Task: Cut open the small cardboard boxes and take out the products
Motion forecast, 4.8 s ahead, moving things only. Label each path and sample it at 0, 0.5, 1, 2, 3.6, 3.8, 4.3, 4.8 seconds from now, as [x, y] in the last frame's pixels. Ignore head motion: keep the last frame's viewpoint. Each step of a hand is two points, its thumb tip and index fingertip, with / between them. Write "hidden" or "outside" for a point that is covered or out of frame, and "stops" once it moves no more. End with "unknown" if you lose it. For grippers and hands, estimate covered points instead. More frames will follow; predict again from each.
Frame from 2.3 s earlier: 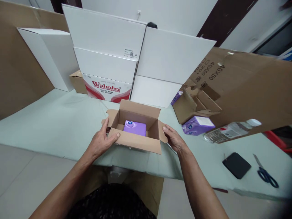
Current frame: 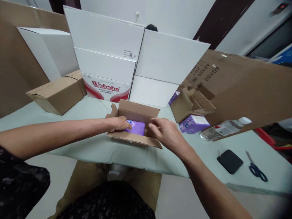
purple tissue pack: [136, 128] [133, 129] [132, 127] [132, 101] [145, 118] [146, 119] [145, 118] [119, 109]
right hand: [152, 123]/[150, 125] [139, 133]/[139, 129] [140, 124]/[141, 120] [151, 137]/[149, 124] [151, 136]/[165, 120] [153, 136]/[165, 121] [152, 137]/[166, 122] [179, 136]/[177, 134]

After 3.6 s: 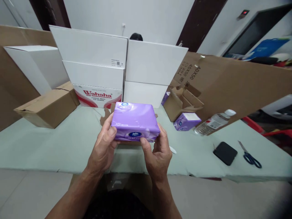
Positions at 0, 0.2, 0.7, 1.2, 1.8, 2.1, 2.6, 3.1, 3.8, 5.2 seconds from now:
small brown cardboard box: [130, 129] [130, 129] [130, 129] [130, 129] [130, 129] [132, 126] [164, 127] [219, 149] [213, 139] [187, 111]
purple tissue pack: [135, 122] [136, 122] [135, 122] [109, 116] [104, 114] [100, 115] [96, 115] [117, 123] [125, 126] [125, 128]
left hand: [115, 123]/[120, 110] [117, 123]/[121, 112] [114, 120]/[120, 112] [97, 118]/[96, 106] [91, 117]/[93, 111] [90, 117]/[90, 109] [85, 118]/[82, 105] [110, 122]/[110, 118] [117, 126]/[117, 122] [117, 127]/[116, 121]
right hand: [144, 138]/[154, 121] [146, 138]/[154, 122] [145, 139]/[155, 123] [171, 135]/[169, 133] [155, 143]/[159, 131] [146, 139]/[144, 132] [179, 147]/[176, 144] [228, 166]/[230, 166] [214, 150]/[216, 153] [174, 125]/[184, 116]

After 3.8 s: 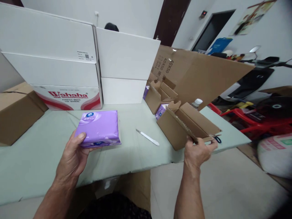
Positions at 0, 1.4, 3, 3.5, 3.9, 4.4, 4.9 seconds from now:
small brown cardboard box: [186, 126] [164, 103] [162, 100] stops
purple tissue pack: [99, 129] [95, 130] [178, 120] [173, 119] [167, 118] [160, 118] [160, 118]
small taped brown cardboard box: [17, 116] [17, 116] [17, 116] [17, 116] [17, 116] [17, 116] outside
white utility knife: [148, 137] [148, 137] [148, 137] [148, 137] [148, 137] [140, 134] [138, 133]
left hand: [88, 131]/[90, 125] [89, 132]/[90, 124] [117, 151]/[117, 141] [117, 151]/[118, 144] [109, 150]/[110, 143] [50, 136]/[33, 127] outside
right hand: [188, 135]/[189, 137] [154, 118]/[162, 108] [168, 123]/[189, 118] [164, 121]/[183, 118] unknown

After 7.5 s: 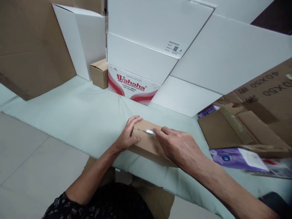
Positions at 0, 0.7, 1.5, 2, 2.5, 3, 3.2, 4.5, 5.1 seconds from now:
small taped brown cardboard box: [153, 142] [154, 143] [155, 143] [154, 143] [156, 143] [159, 144] [160, 144] [158, 145] [160, 143]
white utility knife: [150, 132] [158, 137] [172, 144] [173, 145] [185, 158] [191, 165] [215, 191] stops
left hand: [140, 139]/[143, 119] [137, 138]/[142, 122] [136, 137]/[141, 120] [135, 136]/[140, 121] [135, 136]/[139, 121] [135, 142]/[131, 130] [137, 144]/[133, 137] [137, 152]/[142, 147] [147, 146]/[148, 147]
right hand: [164, 137]/[157, 136] [175, 143]/[166, 142] [180, 144]/[175, 144] [187, 149]/[175, 148] unknown

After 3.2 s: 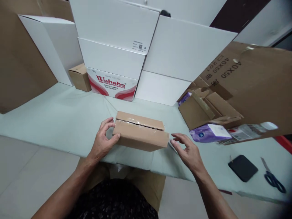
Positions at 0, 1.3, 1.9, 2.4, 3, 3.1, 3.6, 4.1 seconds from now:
left hand: [119, 133]/[115, 128] [119, 140]/[123, 135] [128, 133]/[131, 135] [116, 129]/[115, 119] [117, 131]/[119, 116] [124, 131]/[128, 119] unknown
right hand: [170, 140]/[169, 135] [149, 134]/[152, 118] [155, 120]/[152, 118] [169, 127]/[165, 122] [163, 131]/[159, 130] [159, 133]/[156, 133] [149, 139]/[150, 139] [145, 135]/[143, 132]

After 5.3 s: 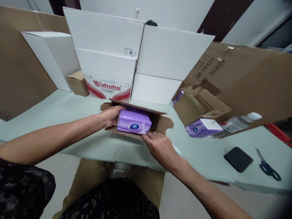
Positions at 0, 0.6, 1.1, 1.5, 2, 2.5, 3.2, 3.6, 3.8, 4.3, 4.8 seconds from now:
small taped brown cardboard box: [139, 123] [134, 127] [134, 126] [134, 126] [134, 126] [134, 126] [134, 126] [134, 126] [134, 126] [134, 126] [167, 121]
purple tissue pack: [134, 122] [125, 100] [141, 119] [141, 115] [145, 110] [147, 111] [146, 112] [140, 113] [127, 114] [88, 102] hidden
left hand: [128, 110]/[128, 110] [112, 91]/[120, 90] [124, 101]/[132, 103] [114, 109]/[120, 102] [121, 106]/[124, 100] [124, 107]/[126, 102] [121, 109]/[125, 103] [118, 110]/[123, 104] [109, 111]/[112, 101] [71, 106]/[71, 91] unknown
right hand: [150, 139]/[144, 141] [148, 129]/[145, 131] [143, 143]/[170, 104] [143, 131]/[165, 96] [147, 124]/[164, 93] [149, 124]/[165, 94] [147, 125]/[163, 96] [139, 128]/[158, 95] [148, 138]/[161, 102] [155, 133]/[156, 123] [179, 143]/[175, 143]

